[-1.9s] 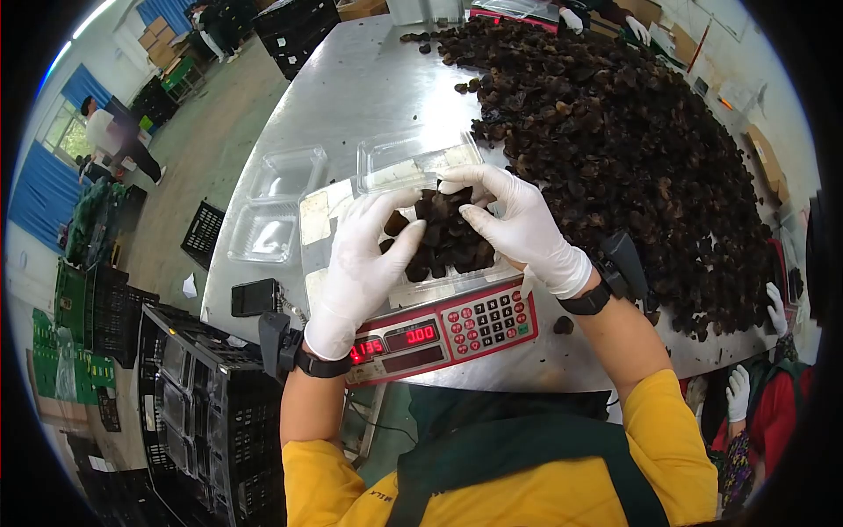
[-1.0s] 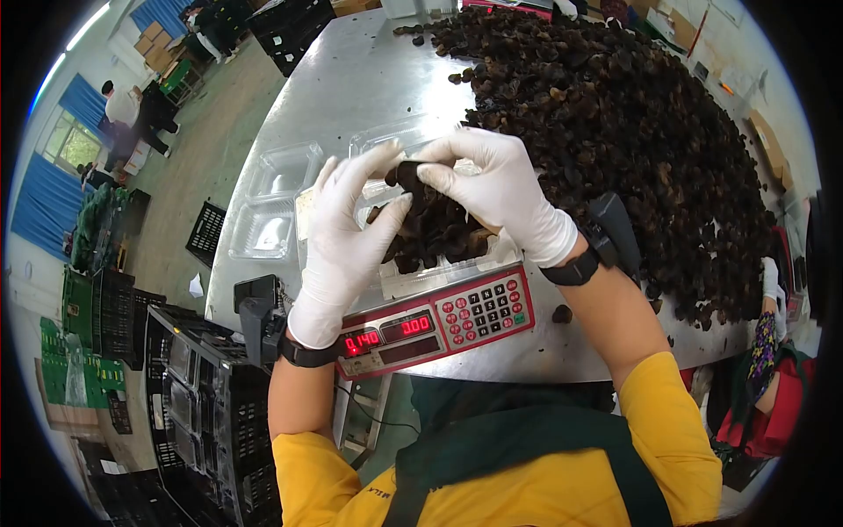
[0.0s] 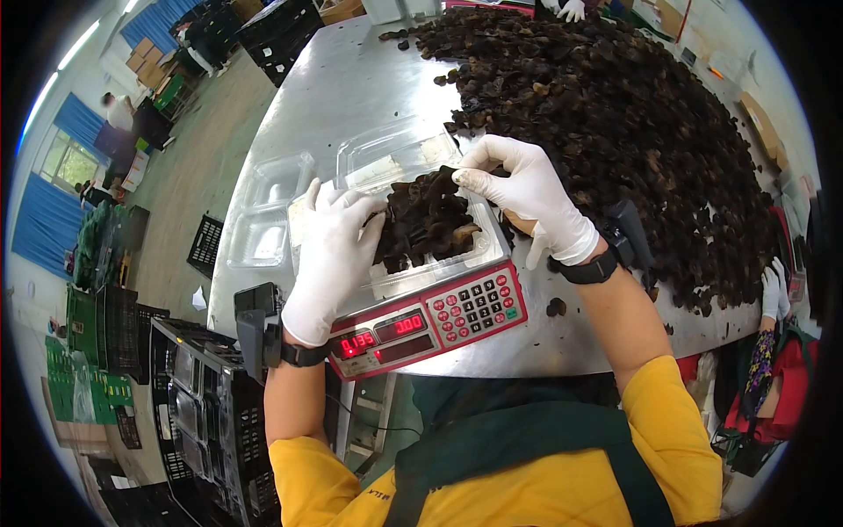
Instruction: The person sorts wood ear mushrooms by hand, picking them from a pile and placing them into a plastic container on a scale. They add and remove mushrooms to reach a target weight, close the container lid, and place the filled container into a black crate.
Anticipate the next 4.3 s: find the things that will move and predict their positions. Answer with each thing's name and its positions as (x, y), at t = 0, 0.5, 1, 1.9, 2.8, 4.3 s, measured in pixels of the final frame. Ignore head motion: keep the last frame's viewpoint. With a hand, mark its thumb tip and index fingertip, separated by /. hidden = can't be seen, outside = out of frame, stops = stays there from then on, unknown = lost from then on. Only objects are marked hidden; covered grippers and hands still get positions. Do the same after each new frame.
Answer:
handful of wood ear mushrooms: hidden hidden hidden (638, 302) (618, 291) (576, 213)
left hand: (378, 221)/(380, 206) (390, 230)/(394, 216) (368, 239)/(366, 234) (415, 219)/(412, 185) (595, 316)/(605, 305) (378, 237)/(374, 209)
right hand: (454, 180)/(461, 177) (437, 184)/(440, 177) (470, 233)/(473, 220) (643, 311)/(650, 294) (623, 293)/(622, 282) (587, 197)/(557, 188)

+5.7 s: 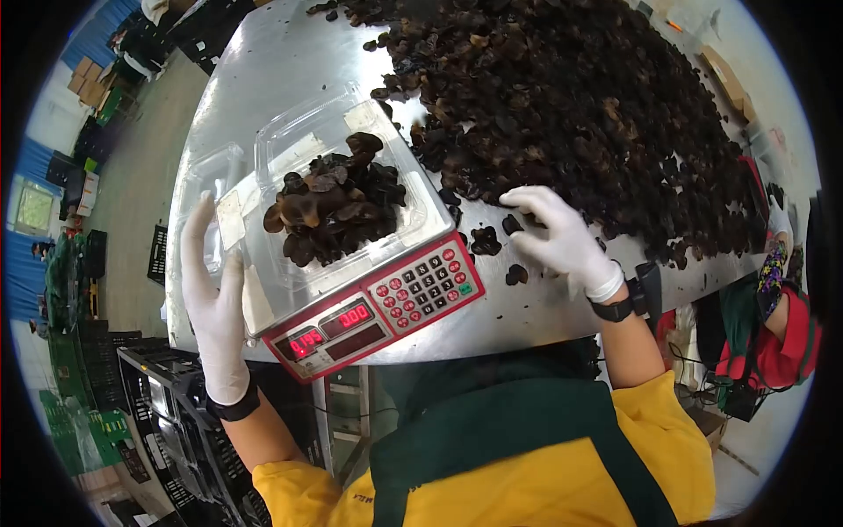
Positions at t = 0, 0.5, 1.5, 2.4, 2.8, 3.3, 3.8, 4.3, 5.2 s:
small wood ear mushroom piece: (511, 225) (516, 218) (607, 246) hidden hidden hidden hidden hidden hidden
dark wood ear mushroom piece: hidden hidden hidden (346, 130) (363, 149) (411, 143) (666, 292) hidden hidden
left hand: (233, 253)/(208, 198) (193, 223)/(184, 184) (324, 153)/(330, 128) (330, 140)/(326, 137) (338, 150)/(339, 148) (361, 162)/(370, 140) (462, 306)/(489, 269) (494, 313)/(518, 286) (415, 306)/(428, 276)
right hand: (518, 237)/(509, 200) (530, 214)/(524, 203) (616, 237)/(614, 230) (571, 223)/(566, 208) (384, 172)/(390, 161) (411, 142)/(411, 144) (668, 278)/(670, 267) (640, 277)/(641, 269) (599, 165)/(580, 167)

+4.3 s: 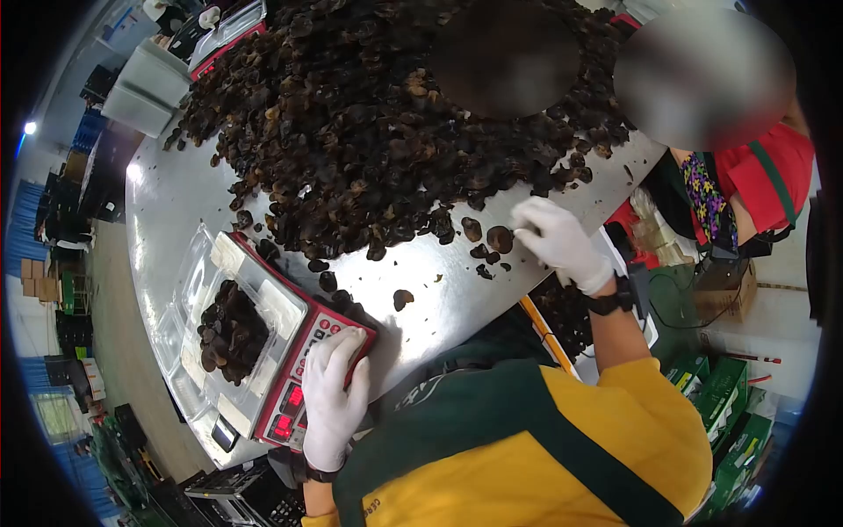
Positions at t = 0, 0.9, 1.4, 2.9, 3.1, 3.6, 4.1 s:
clear plastic clamshell container: (227, 323) (227, 323) (227, 323) (227, 323) (227, 323) (232, 330) (245, 321)
left hand: (361, 362)/(360, 337) (304, 384)/(295, 363) (298, 390)/(289, 371) (154, 360)/(158, 348) (160, 325)/(155, 314) (163, 350)/(147, 325) (232, 398)/(202, 369)
right hand: (522, 235)/(520, 225) (397, 173)/(386, 183) (341, 216)/(336, 216) (203, 332)/(204, 319) (196, 293)/(201, 290) (259, 292)/(258, 282) (267, 311)/(251, 278)

